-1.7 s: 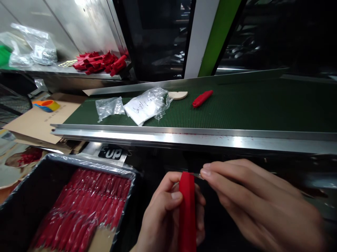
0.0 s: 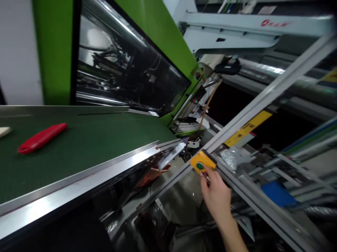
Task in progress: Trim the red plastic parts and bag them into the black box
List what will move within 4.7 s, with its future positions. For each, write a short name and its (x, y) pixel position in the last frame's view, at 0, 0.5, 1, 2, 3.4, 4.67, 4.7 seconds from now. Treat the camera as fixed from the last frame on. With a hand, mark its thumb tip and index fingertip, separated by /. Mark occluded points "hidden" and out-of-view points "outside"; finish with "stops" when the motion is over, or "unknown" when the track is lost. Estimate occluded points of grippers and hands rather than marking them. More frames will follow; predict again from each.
wooden-handled trimming knife: (207, 178) (199, 173) outside outside outside hidden hidden
right hand: (203, 175)/(203, 167) (197, 171)/(195, 164) outside outside unknown

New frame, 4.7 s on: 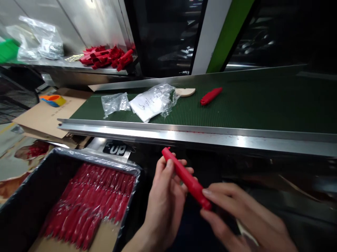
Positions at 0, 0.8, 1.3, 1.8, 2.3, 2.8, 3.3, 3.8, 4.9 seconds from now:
red plastic part: (186, 178) (212, 140) (211, 132) (212, 115) (222, 116) stops
red plastic part: (211, 96) (211, 96) (211, 96) (211, 96) (212, 89) (191, 157) (175, 186) (175, 188) (162, 171)
wooden-handled trimming knife: (244, 232) (274, 146) (275, 135) (264, 108) (260, 99) (218, 127) (191, 156) (191, 158) hidden
left hand: (171, 161)/(174, 160) (190, 134)/(191, 133) (189, 126)/(192, 127) (197, 104)/(196, 110) (213, 94)/(213, 83) (198, 150)/(195, 131) (172, 162)/(178, 161) (172, 167)/(181, 164) (155, 146)/(161, 145)
right hand: (211, 209)/(205, 197) (248, 138)/(243, 128) (246, 133)/(244, 120) (243, 103)/(235, 105) (246, 101)/(247, 93) (230, 140)/(213, 124) (205, 166)/(184, 152) (205, 170)/(183, 154) unknown

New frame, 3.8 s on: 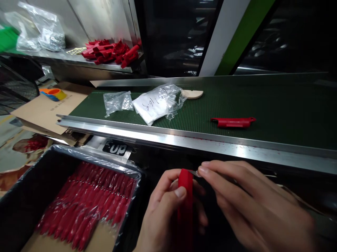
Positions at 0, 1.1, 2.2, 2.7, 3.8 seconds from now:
red plastic part: (185, 208) (170, 186) (181, 212) (180, 217) (183, 235)
wooden-handled trimming knife: (205, 175) hidden (245, 175) (237, 188) (245, 189)
left hand: (183, 185)/(193, 180) (164, 158)/(171, 157) (203, 222)/(192, 202) (199, 213)/(198, 198) (184, 207)/(214, 218)

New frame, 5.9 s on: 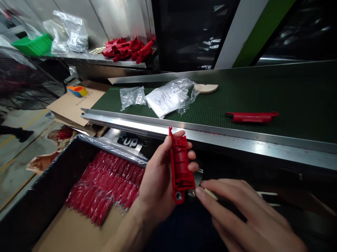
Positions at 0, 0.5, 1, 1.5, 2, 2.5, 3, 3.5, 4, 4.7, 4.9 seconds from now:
red plastic part: (181, 165) (170, 157) (189, 149) (203, 149) (195, 145) (186, 141) (182, 144) (155, 154) (152, 164) (150, 166) (152, 168)
wooden-handled trimming knife: (216, 196) (332, 124) (303, 133) stops
left hand: (172, 138)/(188, 135) (162, 138)/(169, 130) (182, 135)/(177, 134) (183, 151)/(182, 150) (176, 152)/(175, 147) (169, 149)/(170, 146) (161, 149)/(163, 147) (151, 146)/(149, 143) (148, 155)/(146, 150) (146, 159)/(145, 151) (148, 163)/(148, 151)
right hand: (221, 211)/(197, 200) (310, 123)/(287, 118) (225, 186)/(207, 174) (240, 162)/(233, 150) (227, 151)/(220, 138) (218, 144)/(211, 133) (210, 139)/(202, 131) (170, 144)/(163, 137) (169, 107)/(172, 105) (177, 95)/(181, 94) (179, 97)/(182, 96)

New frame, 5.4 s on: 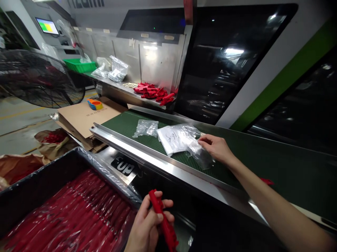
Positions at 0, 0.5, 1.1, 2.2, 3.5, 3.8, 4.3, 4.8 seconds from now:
red plastic part: (266, 182) (266, 182) (266, 182) (266, 182) (266, 182) (266, 182) (266, 182) (260, 174)
red plastic part: (164, 220) (171, 214) (178, 222) (193, 243) outside outside hidden hidden
small clear plastic bag: (199, 150) (191, 165) (194, 220) (175, 218) outside outside hidden hidden
left hand: (162, 212)/(159, 194) (195, 216)/(175, 192) (186, 227)/(179, 203) (179, 227)/(184, 231) outside outside unknown
right hand: (198, 139)/(200, 140) (198, 175)/(197, 178) (195, 241)/(191, 224) outside outside/(162, 249) unknown

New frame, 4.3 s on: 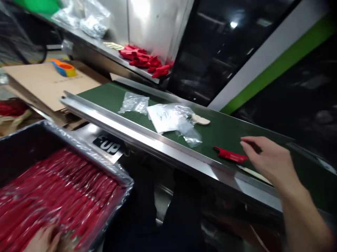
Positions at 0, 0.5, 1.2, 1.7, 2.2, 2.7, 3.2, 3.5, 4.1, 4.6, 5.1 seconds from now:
red plastic part: (231, 155) (242, 152) (230, 204) (218, 195) (223, 197) (209, 205) (167, 197) (157, 198) (156, 192) (173, 208) (236, 209)
small clear plastic bag: (191, 134) (191, 134) (191, 134) (191, 134) (191, 134) (191, 134) (188, 133) (184, 133) (199, 128) (185, 198) (172, 184)
right hand: (242, 145)/(239, 142) (249, 161)/(251, 153) (245, 217)/(264, 205) (237, 215)/(245, 192) (243, 215)/(240, 193) (226, 233)/(232, 224) (204, 146)/(198, 143) (190, 136)/(194, 137) (217, 134)/(212, 134) (203, 193)/(198, 200) (257, 227)/(254, 211)

